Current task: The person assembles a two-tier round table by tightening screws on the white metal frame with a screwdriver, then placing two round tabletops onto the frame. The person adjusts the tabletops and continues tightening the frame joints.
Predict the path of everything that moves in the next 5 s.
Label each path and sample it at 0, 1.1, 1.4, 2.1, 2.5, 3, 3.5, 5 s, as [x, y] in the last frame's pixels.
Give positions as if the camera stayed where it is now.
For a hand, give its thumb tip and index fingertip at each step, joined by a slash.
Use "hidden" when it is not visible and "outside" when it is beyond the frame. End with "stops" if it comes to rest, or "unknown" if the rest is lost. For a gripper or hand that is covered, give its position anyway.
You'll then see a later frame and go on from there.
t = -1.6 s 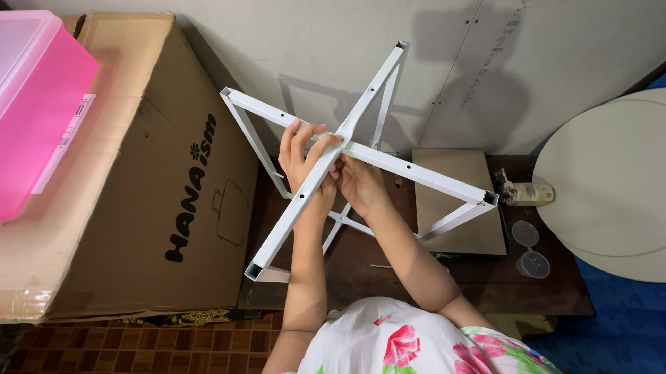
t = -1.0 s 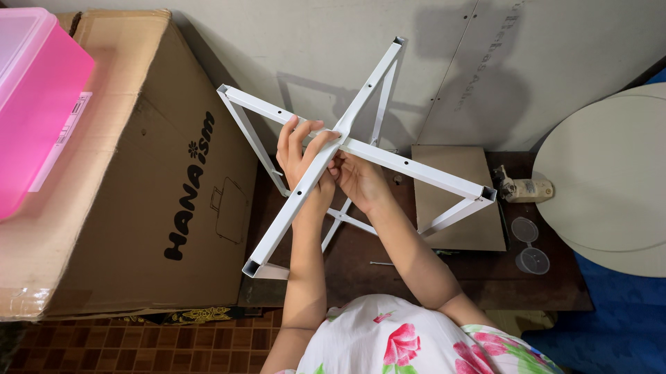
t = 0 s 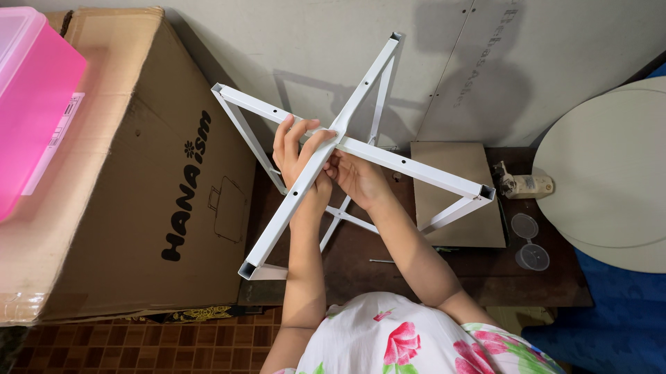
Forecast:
stars-and-stripes screwdriver: [383, 261] [383, 261] [422, 266] [450, 288] [454, 43] outside outside [290, 47]
left hand: [324, 151]/[330, 134] [327, 130]/[325, 130] [331, 129]/[328, 130] [334, 131]/[327, 130] [335, 131]/[329, 130] [333, 131]/[327, 129] [335, 130]/[327, 128] [338, 145]/[332, 143]
right hand: [345, 144]/[330, 145] [390, 241]/[380, 245] [409, 276]/[402, 260] [457, 295]/[438, 279] [432, 84]/[407, 87] [387, 69]/[378, 69] [384, 76]/[384, 75] [261, 54]/outside

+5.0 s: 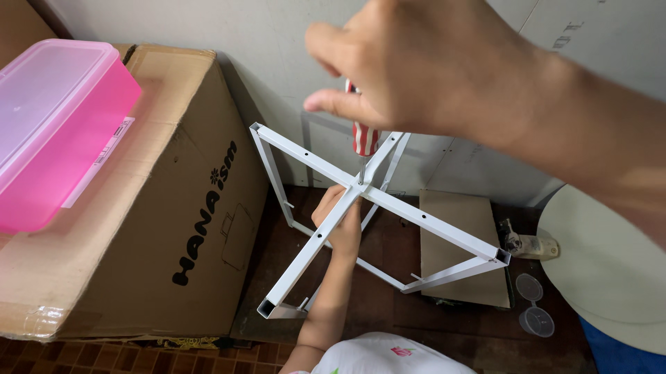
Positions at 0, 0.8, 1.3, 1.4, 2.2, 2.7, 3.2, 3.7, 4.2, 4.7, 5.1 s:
stars-and-stripes screwdriver: [365, 125] [375, 104] [365, 98] [365, 98] [371, 106] [373, 107] [377, 103] [382, 106] [380, 111] stops
right hand: [321, 113]/[359, 67] [355, 61]/[373, 37] [358, 66]/[354, 27] [357, 77]/[351, 21] [370, 72]/[364, 36] [380, 66]/[369, 36] [398, 65]/[389, 23] [380, 74]/[372, 42] [394, 70]/[352, 51] [373, 77]/[368, 50] [366, 72]/[362, 46]

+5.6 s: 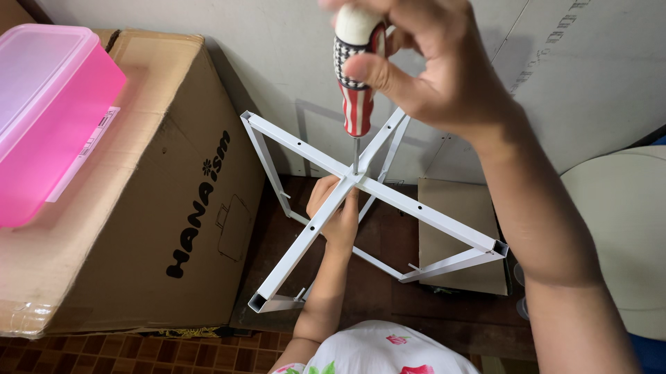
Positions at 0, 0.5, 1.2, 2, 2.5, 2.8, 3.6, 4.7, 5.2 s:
stars-and-stripes screwdriver: [358, 90] [363, 96] [367, 103] [377, 108] [370, 101] [367, 98] [367, 93] [370, 106] [362, 118]
right hand: [349, 56]/[325, 19] [382, 59]/[349, 29] [388, 58]/[354, 28] [376, 72]/[359, 28] [381, 68]/[359, 26] [371, 63]/[348, 11] [371, 52]/[356, 7] [355, 64]/[365, 42] [343, 83]/[335, 43]

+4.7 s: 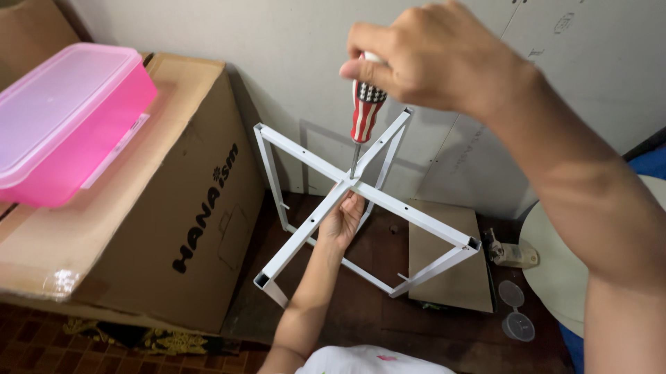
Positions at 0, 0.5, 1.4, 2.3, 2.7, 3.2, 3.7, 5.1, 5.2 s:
stars-and-stripes screwdriver: [365, 112] [358, 117] [362, 121] [357, 102] [363, 99] [349, 112] [363, 112] stops
right hand: [354, 78]/[362, 64] [344, 89]/[339, 61] [349, 87]/[352, 64] [365, 88]/[376, 27] [369, 68]/[361, 28] [338, 75]/[333, 52] [347, 79]/[352, 54] [356, 92]/[354, 58] [355, 97]/[346, 65]

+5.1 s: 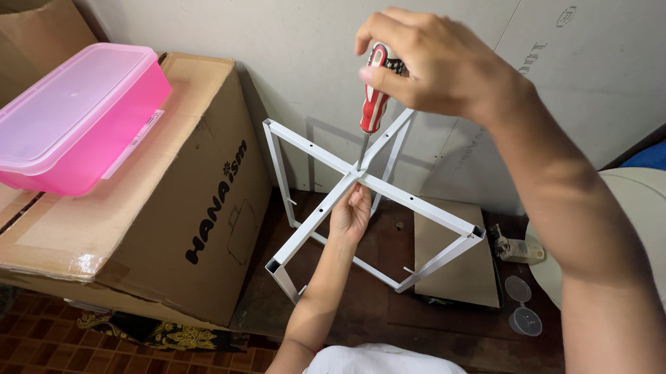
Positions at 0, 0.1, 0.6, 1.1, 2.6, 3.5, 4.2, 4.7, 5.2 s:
stars-and-stripes screwdriver: [375, 104] [372, 104] [380, 112] [373, 109] [376, 107] [365, 104] [365, 124] [375, 126] [394, 120]
left hand: [354, 179]/[354, 173] [355, 181]/[354, 174] [357, 181]/[356, 176] [360, 182]/[340, 175] [368, 181]/[359, 162] [358, 176]/[357, 175] stops
right hand: [366, 81]/[365, 49] [366, 85]/[358, 55] [362, 88]/[363, 58] [366, 96]/[369, 75] [360, 97]/[403, 70] [358, 91]/[356, 68] [379, 85]/[389, 77] [394, 109]/[402, 99] [408, 121]/[421, 105]

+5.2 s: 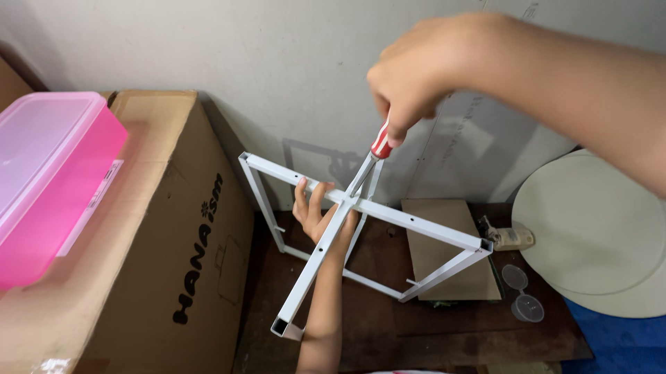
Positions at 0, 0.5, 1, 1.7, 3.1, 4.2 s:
stars-and-stripes screwdriver: [384, 141] [356, 148] [363, 166] [376, 149] [362, 127] [495, 219]
right hand: [401, 142]/[410, 122] [379, 122]/[386, 114] [391, 152]/[398, 146] [396, 142]/[403, 133] [371, 147]/[376, 136] [492, 211]/[478, 211]

